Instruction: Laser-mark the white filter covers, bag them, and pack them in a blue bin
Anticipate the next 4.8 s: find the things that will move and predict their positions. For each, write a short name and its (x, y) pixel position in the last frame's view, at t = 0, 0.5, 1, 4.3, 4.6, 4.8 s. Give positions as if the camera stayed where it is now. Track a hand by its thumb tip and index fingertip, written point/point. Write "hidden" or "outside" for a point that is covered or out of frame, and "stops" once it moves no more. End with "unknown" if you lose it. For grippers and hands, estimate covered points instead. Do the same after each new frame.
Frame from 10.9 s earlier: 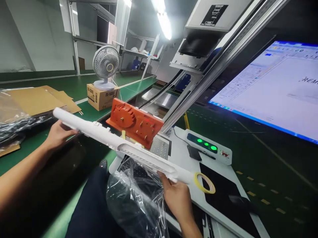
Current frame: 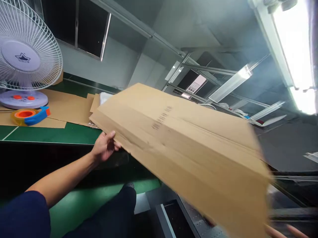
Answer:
brown cardboard sheet: (184, 145) (126, 105) hidden hidden hidden (164, 121)
left hand: (117, 132)/(115, 133) (113, 108)/(112, 107) (162, 201)/(152, 192) unknown

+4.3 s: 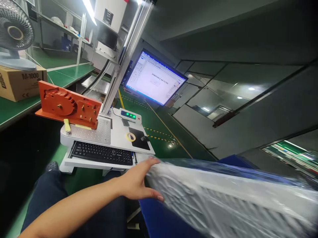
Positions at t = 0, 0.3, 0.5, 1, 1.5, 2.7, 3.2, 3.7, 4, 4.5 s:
white filter cover: (229, 202) (135, 190) (108, 184) (99, 178) (90, 189) (69, 122) (93, 109) outside (13, 181) (73, 135)
clear plastic bag: (229, 198) (135, 192) (108, 189) (101, 193) (87, 203) hidden (127, 173) (135, 172) (137, 168) (123, 162)
left hand: (163, 201)/(158, 161) (106, 213)/(103, 191) (88, 213)/(88, 191) (80, 216)/(76, 182) (97, 161)/(81, 152) outside (39, 146)/(47, 146) unknown

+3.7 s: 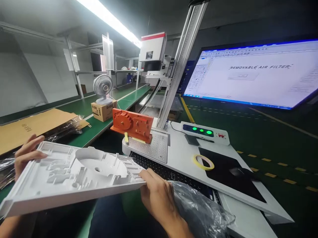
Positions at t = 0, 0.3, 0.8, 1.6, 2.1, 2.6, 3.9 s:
white filter cover: (82, 173) (99, 160) (129, 144) (137, 127) (138, 126) (136, 125) (133, 124)
clear plastic bag: (199, 210) (202, 205) (183, 192) (168, 162) (174, 161) (174, 169) (180, 198)
left hand: (46, 156)/(45, 153) (73, 164)/(55, 155) (97, 139)/(88, 133) (116, 126)/(110, 121) (117, 123)/(112, 118) (118, 121)/(110, 112) (127, 130)/(128, 121)
right hand: (146, 181)/(141, 183) (151, 175)/(156, 164) (159, 156)/(168, 161) (157, 134)/(163, 139) (161, 133)/(166, 136) (158, 132)/(164, 134) (165, 146)/(168, 149)

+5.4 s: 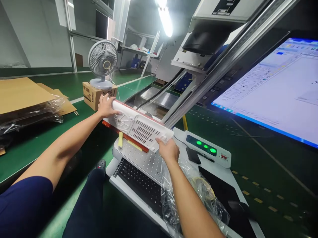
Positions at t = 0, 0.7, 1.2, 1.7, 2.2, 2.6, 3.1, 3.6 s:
clear plastic bag: (191, 198) (189, 203) (188, 204) (189, 200) (189, 200) (190, 204) stops
left hand: (121, 114)/(115, 99) (115, 108)/(106, 94) (116, 110)/(109, 96) (115, 110)/(111, 98) (115, 110)/(111, 97) (116, 110)/(110, 97) (128, 116)/(126, 103) (127, 115)/(126, 103)

